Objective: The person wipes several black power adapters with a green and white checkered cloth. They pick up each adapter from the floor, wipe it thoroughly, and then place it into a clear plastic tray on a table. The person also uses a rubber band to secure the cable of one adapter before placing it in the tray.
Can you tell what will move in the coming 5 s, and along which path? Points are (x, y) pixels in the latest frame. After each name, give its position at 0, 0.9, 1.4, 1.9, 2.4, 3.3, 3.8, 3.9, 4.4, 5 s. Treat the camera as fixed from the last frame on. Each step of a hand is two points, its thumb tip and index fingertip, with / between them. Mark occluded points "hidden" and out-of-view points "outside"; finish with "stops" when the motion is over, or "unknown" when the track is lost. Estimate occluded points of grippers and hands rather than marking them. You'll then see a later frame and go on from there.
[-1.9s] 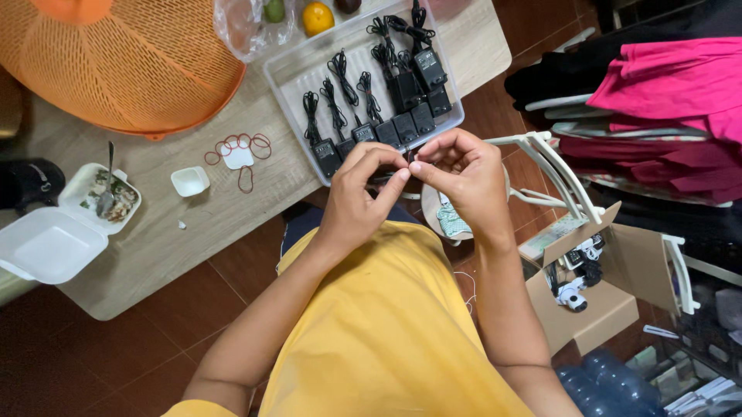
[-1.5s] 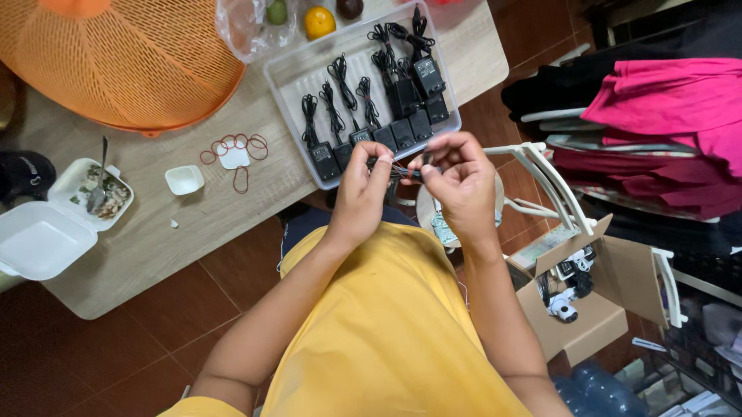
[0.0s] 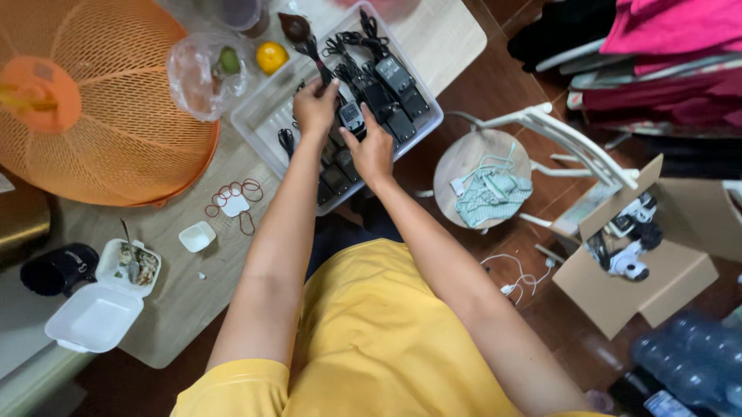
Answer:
black power adapter with bundled cable: (351, 117) (391, 78) stops
black power adapter: hidden hidden hidden hidden (610, 287) (610, 287) (610, 287) (608, 297) (663, 410) outside
left hand: (334, 83)/(324, 81) (387, 317)/(393, 305) (454, 387)/(457, 378) outside/(499, 414) outside (635, 313)/(627, 306) (598, 304)/(593, 299) (598, 313)/(591, 308) (667, 407)/(659, 393) outside
right hand: (343, 132)/(365, 103) (401, 314)/(405, 306) (441, 392)/(445, 383) outside outside (620, 303)/(626, 300) unknown

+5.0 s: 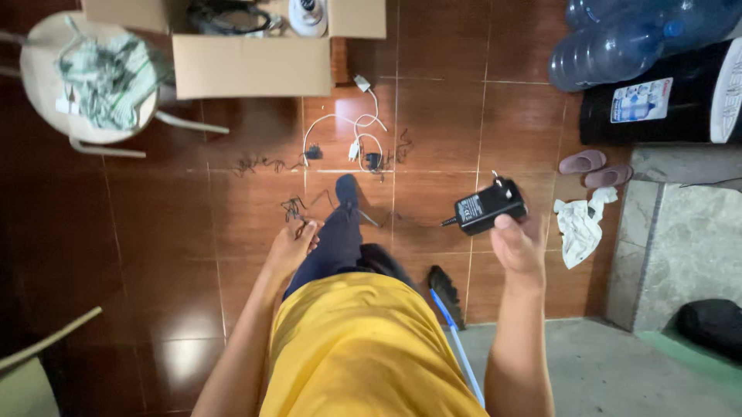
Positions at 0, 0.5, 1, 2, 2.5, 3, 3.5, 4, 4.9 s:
black power adapter: (489, 206) (253, 312) outside outside outside outside outside outside outside
green and white checkered cloth: (109, 79) (109, 79) (109, 79) (134, 88) outside outside outside outside outside
left hand: (312, 224)/(321, 229) (224, 334)/(219, 285) outside outside outside outside outside outside outside
right hand: (498, 217)/(492, 183) (271, 296)/(226, 315) (0, 322)/(12, 328) (134, 94)/(129, 79) outside outside outside outside outside

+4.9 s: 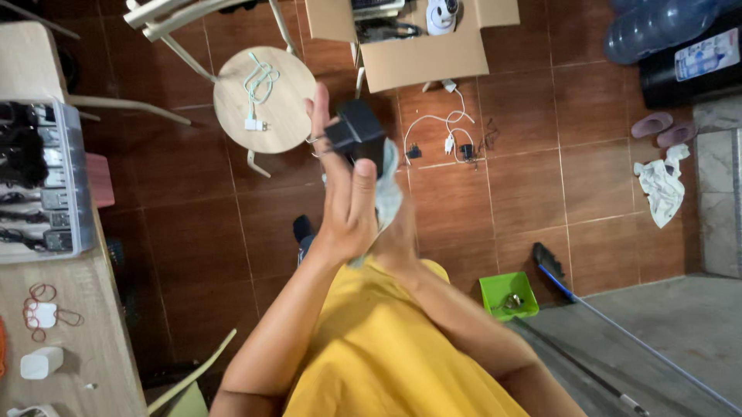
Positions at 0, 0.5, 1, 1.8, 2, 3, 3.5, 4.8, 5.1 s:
black power adapter: (358, 134) (329, 100) (228, 84) hidden hidden (189, 181) (96, 169) (150, 66) (151, 16)
green and white checkered cloth: (386, 195) (379, 214) (434, 220) (460, 194) (490, 193) (389, 213) (314, 108) outside outside
left hand: (372, 162)/(330, 106) (323, 105)/(363, 100) (235, 120)/(224, 87) unknown
right hand: (380, 169)/(379, 137) (363, 195)/(359, 201) (414, 203)/(409, 206) (470, 175)/(464, 174) (483, 170)/(477, 177) (379, 218)/(367, 199) (315, 100)/(315, 91) outside/(288, 14) (238, 28)/(244, 39)

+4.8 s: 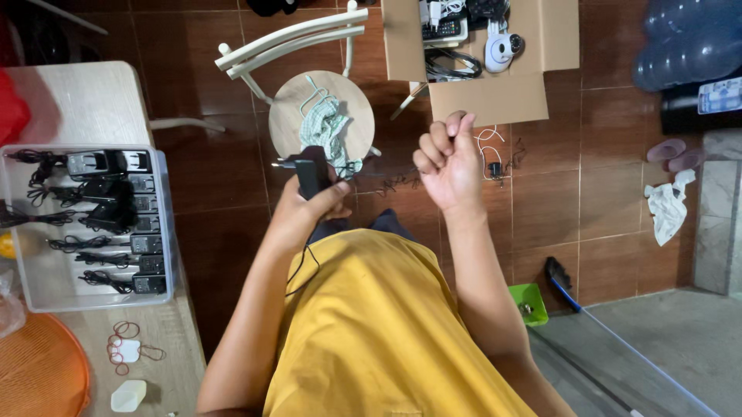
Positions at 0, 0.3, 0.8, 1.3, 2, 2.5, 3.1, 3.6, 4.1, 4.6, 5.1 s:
black power adapter: (311, 171) (327, 134) (362, 131) (392, 157) (357, 104) (386, 144) (409, 165) (353, 142) (368, 98) (381, 103) (406, 149)
left hand: (342, 185)/(335, 178) (360, 158)/(353, 151) (392, 157)/(380, 150) (410, 181)/(403, 171) (397, 126)/(387, 112) (418, 168)/(408, 156) (431, 188)/(424, 177) (389, 170)/(373, 157) (414, 128)/(395, 119) (417, 131)/(399, 124) (429, 174)/(419, 166)
right hand: (470, 111)/(449, 132) (408, 148)/(404, 151) (448, 137)/(430, 152) (488, 124)/(466, 141) (408, 168)/(405, 167) (480, 131)/(456, 125) (475, 127)/(454, 133) (535, 115)/(509, 137) (433, 151)/(422, 178) (433, 151)/(426, 170) (451, 143)/(433, 155)

